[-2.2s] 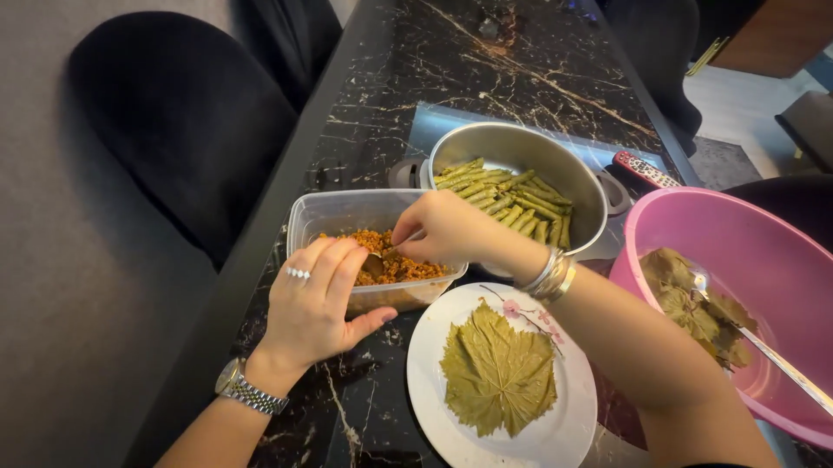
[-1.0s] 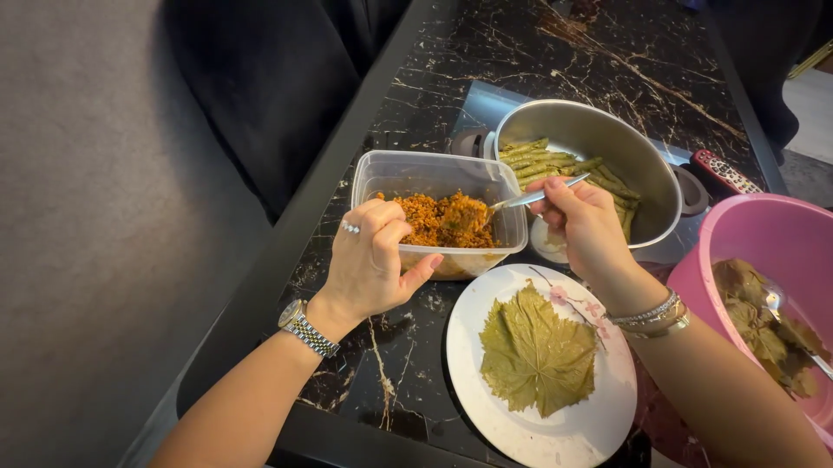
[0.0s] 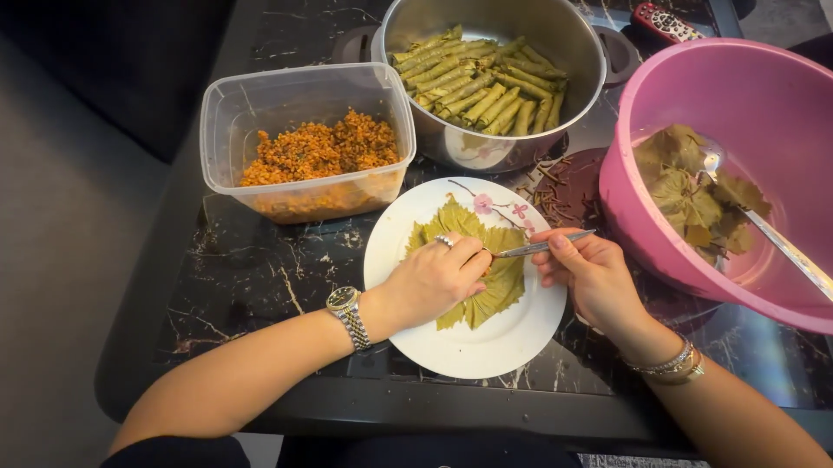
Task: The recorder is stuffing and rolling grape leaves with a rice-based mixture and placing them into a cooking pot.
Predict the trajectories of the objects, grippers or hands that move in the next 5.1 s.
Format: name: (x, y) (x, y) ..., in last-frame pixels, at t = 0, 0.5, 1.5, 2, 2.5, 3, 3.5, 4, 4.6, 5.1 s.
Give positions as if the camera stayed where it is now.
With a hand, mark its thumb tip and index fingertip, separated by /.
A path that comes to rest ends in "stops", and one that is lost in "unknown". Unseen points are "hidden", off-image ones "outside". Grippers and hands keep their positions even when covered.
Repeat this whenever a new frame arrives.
small metal spoon: (523, 250) (562, 197) (359, 171) stops
broad light green grape leaf: (476, 270) (483, 263) (480, 266) (471, 264) (468, 265) (456, 269) (458, 264) (453, 265) (455, 265) (464, 262)
left hand: (481, 292)/(483, 264) (487, 295)/(482, 258) (475, 296)/(475, 270) (482, 293)/(478, 283) (471, 292)/(470, 279) (440, 299)/(441, 278) (437, 300)/(435, 285) (435, 292)/(437, 284) (435, 291)/(441, 287) (462, 296)/(458, 285)
right hand: (559, 237)/(537, 241) (622, 199)/(596, 189) (521, 315)/(501, 261) (496, 294)/(484, 268) (490, 291)/(483, 270) (475, 298)/(472, 272) (453, 305)/(450, 269) (450, 300)/(454, 282) (474, 294)/(457, 284) (475, 295)/(470, 272)

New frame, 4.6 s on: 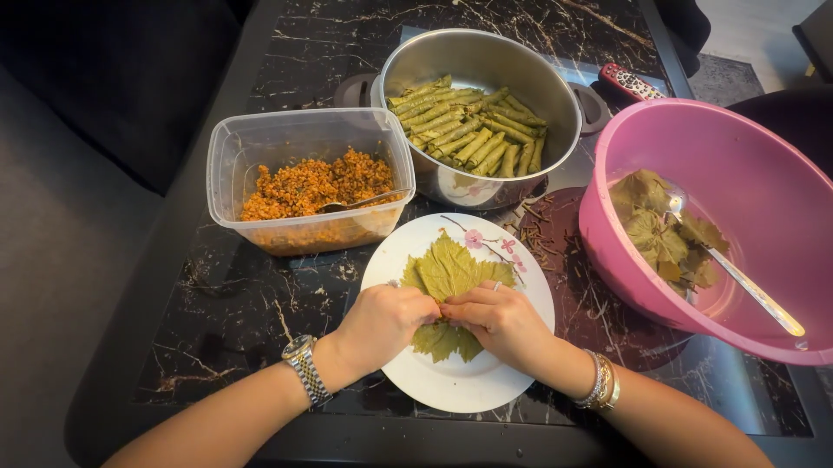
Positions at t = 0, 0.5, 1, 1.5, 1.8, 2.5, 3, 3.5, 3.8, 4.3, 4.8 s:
broad light green grape leaf: (445, 294) (453, 291) (457, 293) (453, 297) (449, 291) (464, 291) (470, 296) (453, 304) (447, 301) (455, 300) (449, 276)
left hand: (426, 319)/(432, 315) (451, 324)/(447, 313) (457, 324)/(452, 317) (453, 329)/(447, 308) (449, 324)/(447, 317) (482, 328)/(474, 311) (479, 329)/(471, 309) (445, 304)/(445, 294) (431, 337)/(426, 318) (434, 330)/(424, 311) (466, 344)/(479, 290)
right hand: (463, 322)/(446, 313) (463, 324)/(459, 301) (468, 320)/(463, 308) (467, 335)/(459, 288) (462, 328)/(456, 306) (497, 331)/(488, 302) (505, 318)/(491, 303) (495, 315)/(491, 301) (461, 331)/(457, 306) (507, 358)/(488, 341) (493, 313)/(492, 303)

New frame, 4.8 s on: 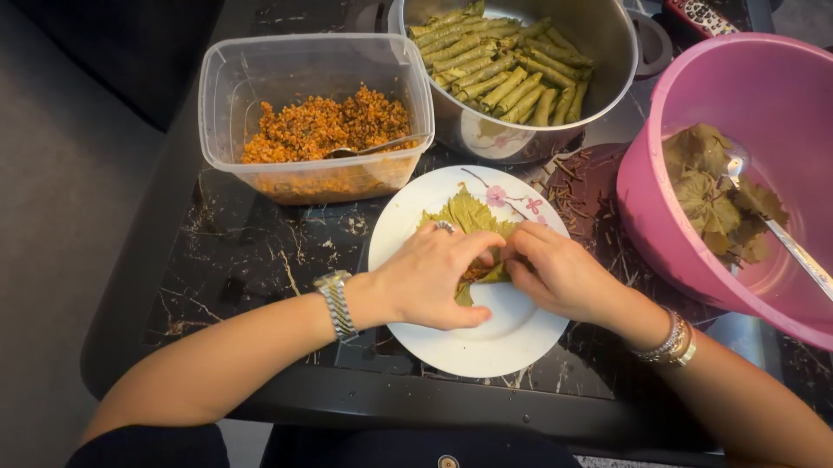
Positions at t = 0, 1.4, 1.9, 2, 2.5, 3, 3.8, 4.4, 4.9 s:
broad light green grape leaf: (469, 231) (478, 243) (462, 242) (463, 241) (482, 249) (466, 242) (470, 229) (472, 235) (466, 234)
left hand: (482, 304)/(500, 248) (449, 298)/(455, 286) (435, 329)/(426, 320) (443, 323)/(437, 317) (459, 263)/(461, 261) (447, 268)/(457, 231) (458, 277)/(465, 269) (498, 311)/(498, 277) (505, 294)/(494, 287)
right hand: (513, 273)/(513, 262) (503, 298)/(480, 264) (503, 298)/(474, 258) (504, 300)/(475, 260) (509, 312)/(476, 276) (507, 295)/(466, 266) (493, 294)/(464, 267) (525, 245)/(531, 237) (523, 248)/(530, 238)

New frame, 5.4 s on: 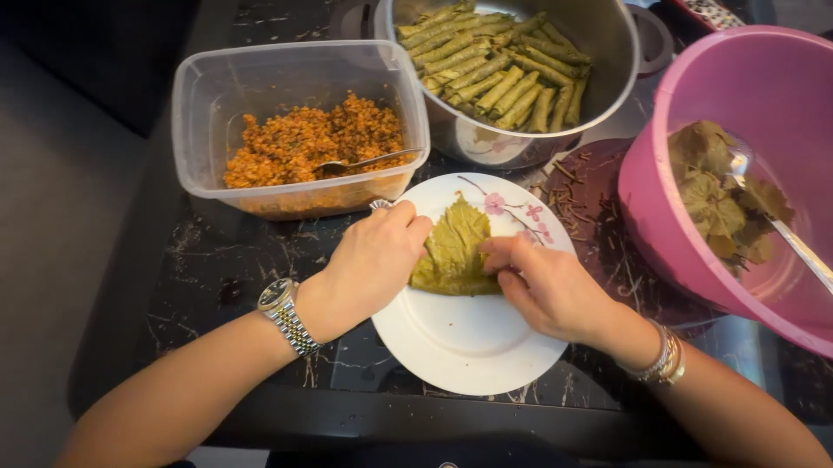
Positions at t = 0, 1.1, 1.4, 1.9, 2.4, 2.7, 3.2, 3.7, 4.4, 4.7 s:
broad light green grape leaf: (456, 252) (467, 240) (463, 236) (463, 234) (469, 232) (466, 239) (466, 223) (463, 218) (456, 212) (466, 235)
left hand: (417, 246)/(421, 235) (438, 307)/(462, 276) (442, 295)/(450, 283) (452, 286)/(457, 269) (454, 274)/(458, 267) (446, 284)/(455, 267) (446, 261)/(451, 254) (441, 251)/(445, 245) (428, 251)/(439, 227) (438, 258)/(449, 245)
right hand: (507, 277)/(492, 248) (471, 305)/(466, 272) (476, 291)/(476, 272) (479, 284)/(473, 268) (485, 280)/(475, 263) (492, 282)/(472, 264) (494, 253)/(475, 238) (494, 264)/(469, 236) (473, 260)/(461, 222) (490, 275)/(471, 239)

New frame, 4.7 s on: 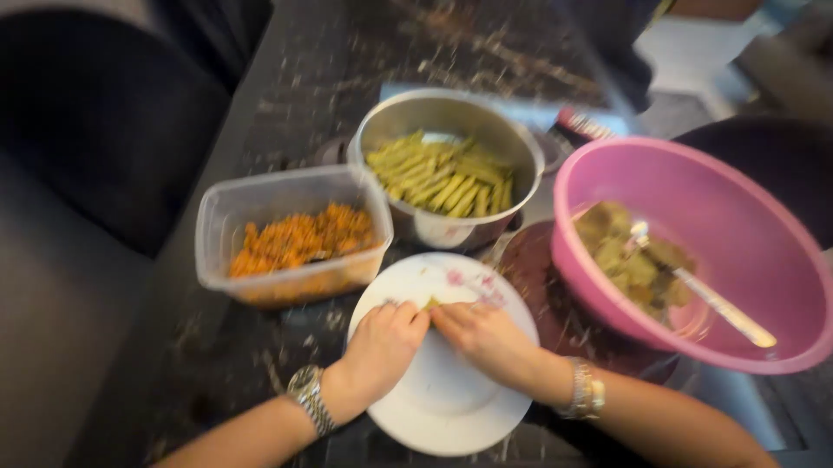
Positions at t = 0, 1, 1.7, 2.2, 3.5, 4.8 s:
broad light green grape leaf: (431, 307) (436, 130) hidden hidden hidden hidden
left hand: (409, 330)/(416, 317) (441, 417)/(459, 402) (435, 387)/(443, 379) (422, 377)/(437, 366) (639, 220)/(640, 211) (446, 332)/(434, 339)
right hand: (457, 340)/(436, 310) (454, 153)/(456, 148) (403, 186)/(407, 181) (624, 265)/(611, 246) (654, 221)/(661, 211) (509, 358)/(514, 360)

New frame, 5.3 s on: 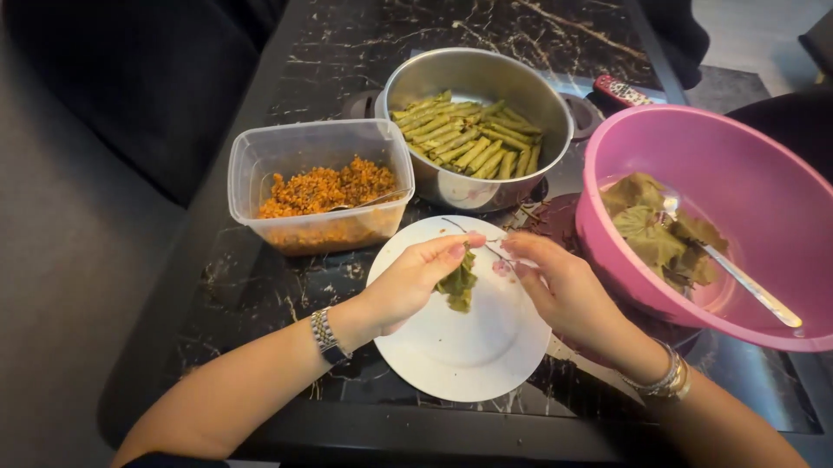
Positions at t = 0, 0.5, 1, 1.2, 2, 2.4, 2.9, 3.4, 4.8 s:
crumpled olive green grape leaf: (458, 278) (478, 289) (475, 288) (462, 280) (467, 275) (509, 284) (472, 289) (472, 303) (503, 310)
left hand: (460, 250)/(486, 246) (460, 280)/(470, 246) (457, 283)/(456, 279) (455, 269)/(449, 263) (458, 249)/(455, 243) (456, 272)/(452, 270) (466, 280)/(476, 265) (453, 306)/(479, 256) (450, 283)/(450, 289)
right hand: (517, 269)/(509, 247) (487, 281)/(477, 270) (491, 297)/(502, 283) (474, 301)/(483, 280) (511, 247)/(501, 255) (514, 239)/(504, 256) (444, 380)/(422, 324) (510, 255)/(496, 233) (512, 276)/(498, 277)

